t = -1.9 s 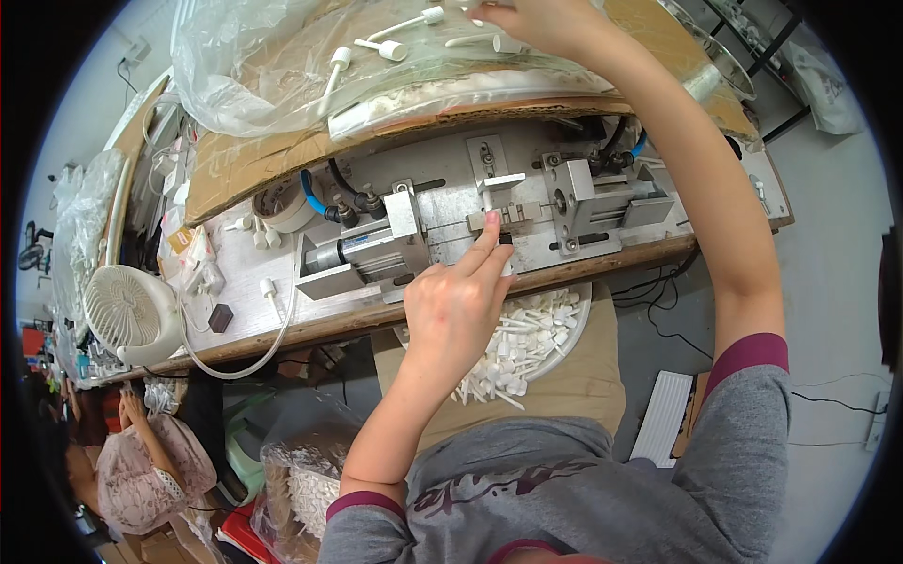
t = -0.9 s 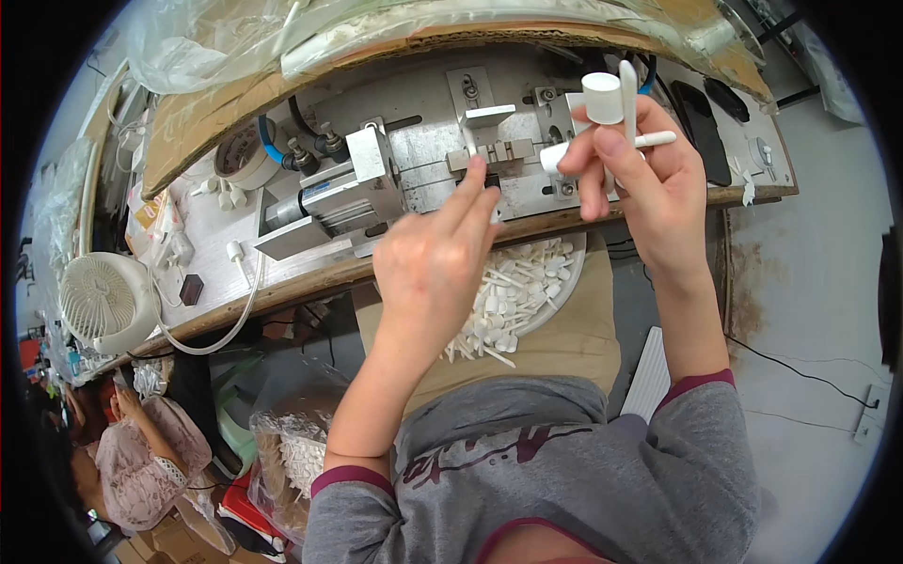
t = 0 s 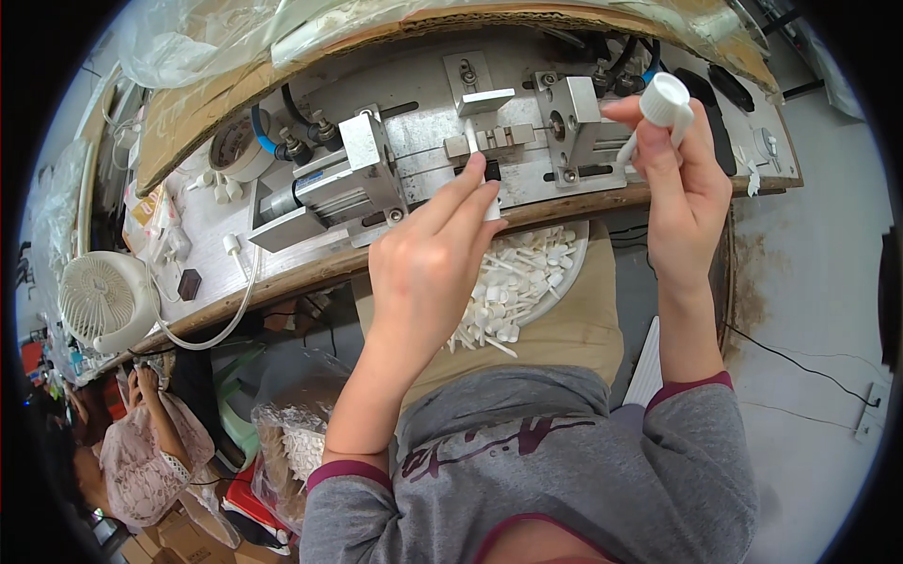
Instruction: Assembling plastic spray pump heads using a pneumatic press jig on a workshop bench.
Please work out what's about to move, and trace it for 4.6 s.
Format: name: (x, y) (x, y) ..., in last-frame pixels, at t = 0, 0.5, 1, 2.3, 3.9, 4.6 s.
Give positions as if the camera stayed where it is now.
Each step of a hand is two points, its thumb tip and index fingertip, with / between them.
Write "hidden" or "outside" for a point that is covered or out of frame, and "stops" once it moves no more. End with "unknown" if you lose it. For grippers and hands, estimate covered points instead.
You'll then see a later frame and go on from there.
white plastic cap with stem: (659, 109) (563, 202) (473, 145) hidden hidden hidden
white plastic cap with stem: (681, 127) (559, 240) (647, 160) (479, 135) (478, 205) hidden
white plastic cap with stem: hidden hidden hidden outside (505, 154) (478, 161)
white plastic cap with stem: (289, 2) (289, 2) (289, 2) (289, 2) hidden (362, 17)
left hand: (494, 220)/(492, 190) (513, 232)/(508, 185) (487, 220)/(486, 194) (496, 217)/(494, 185) outside (386, 54)/outside
right hand: (637, 125)/(614, 114) (577, 199)/(559, 150) (681, 140)/(616, 128) outside (533, 216)/(527, 187) (495, 198)/(497, 166)

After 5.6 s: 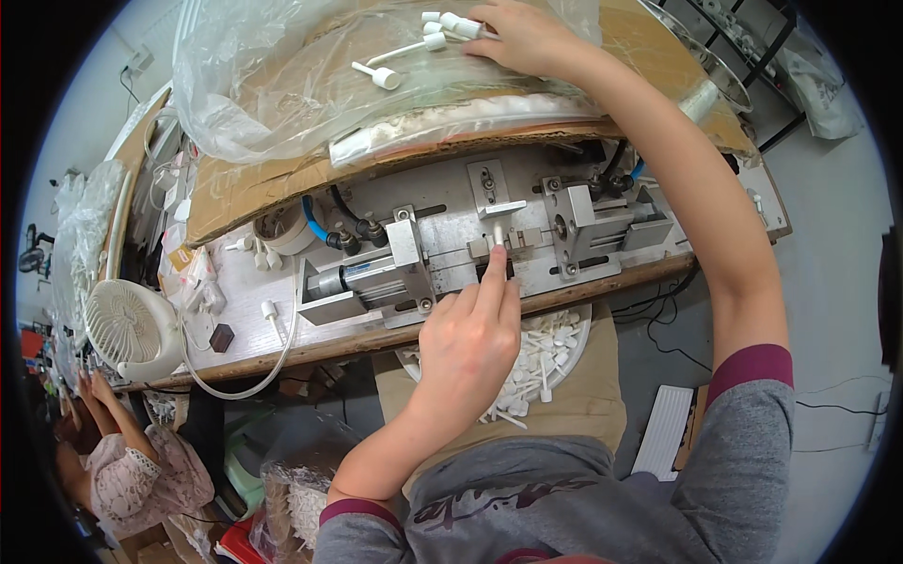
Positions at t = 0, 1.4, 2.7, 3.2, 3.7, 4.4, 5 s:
white plastic cap with stem: (413, 48) (558, 69) (496, 263) hidden hidden hidden hidden
white plastic cap with stem: hidden hidden (540, 317) (491, 241) (495, 265) hidden hidden
white plastic cap with stem: hidden hidden (568, 317) (588, 304) (534, 307) (501, 268) hidden
white plastic cap with stem: hidden hidden hidden (609, 306) (576, 324) (615, 272) (501, 269)
left hand: (504, 314)/(504, 286) (550, 94)/(539, 77) (535, 345)/(535, 293) (509, 304)/(503, 281) (529, 343)/(532, 299) (494, 256)/(493, 219) (426, 79)/(406, 62)
right hand: (464, 39)/(472, 26) (566, 22)/(563, 23) (583, 292)/(572, 270) (587, 276)/(573, 240) (571, 277)/(552, 250) (598, 296)/(610, 249) (516, 315)/(506, 298)

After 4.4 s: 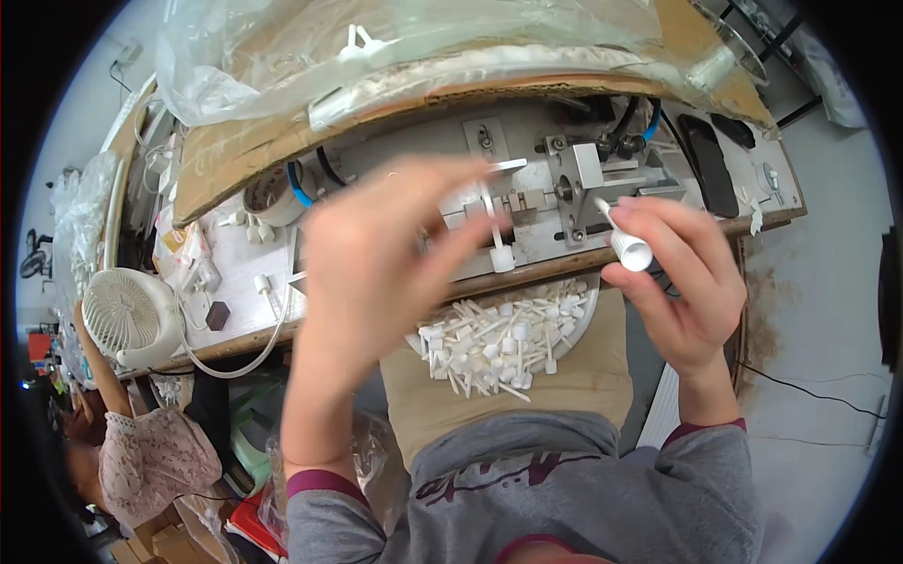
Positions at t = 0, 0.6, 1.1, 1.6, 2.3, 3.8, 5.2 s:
white plastic cap with stem: (625, 240) (499, 234) (489, 212) hidden hidden hidden hidden
white plastic cap with stem: hidden hidden (428, 127) (478, 204) (485, 199) hidden hidden
white plastic cap with stem: hidden hidden (453, 122) (488, 238) (451, 243) (516, 242) hidden
left hand: (488, 219)/(485, 178) (407, 31)/(385, 16) (454, 163)/(448, 100) (493, 282)/(486, 233) (464, 293)/(456, 258) (515, 356)/(520, 327) (491, 367)/(454, 310)
right hand: (606, 266)/(621, 213) (517, 284)/(505, 266) (514, 268)/(511, 252) (496, 302)/(505, 233) (509, 272)/(505, 252) (535, 279)/(536, 258) (515, 374)/(512, 306)

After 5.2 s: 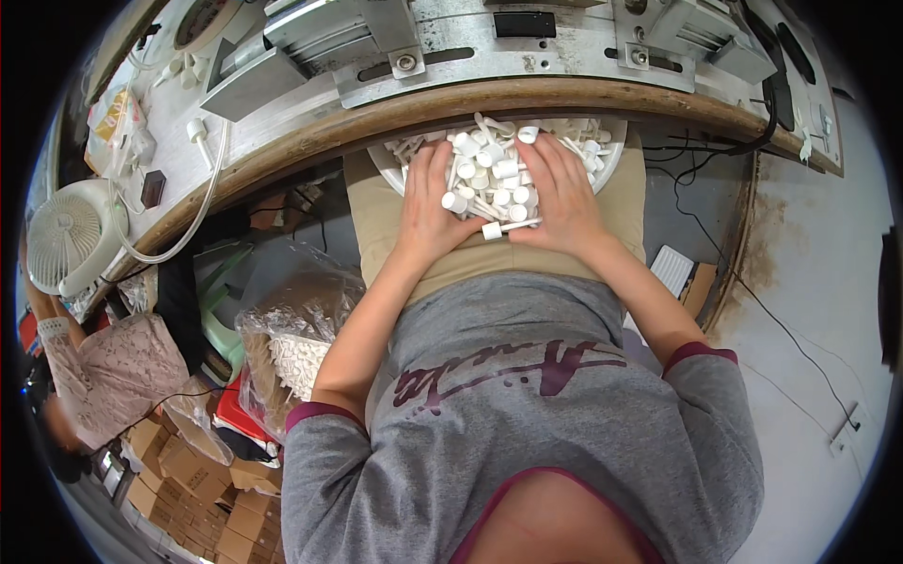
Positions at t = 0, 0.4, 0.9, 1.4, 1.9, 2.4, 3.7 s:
pile of white plastic pump parts: (494, 175) (495, 170) (497, 167) (490, 167) (483, 168) (506, 180) (487, 147)
left hand: (484, 215)/(445, 139) (483, 193)/(457, 136) (482, 176)/(463, 139) (455, 179)/(434, 137) (487, 216)/(430, 135) (472, 209)/(433, 143) (368, 157)/(352, 149)
right hand: (513, 226)/(519, 141) (507, 214)/(523, 135) (505, 202)/(526, 135) (497, 194)/(520, 128) (496, 180)/(506, 129) (534, 206)/(554, 159) (660, 231)/(669, 215)

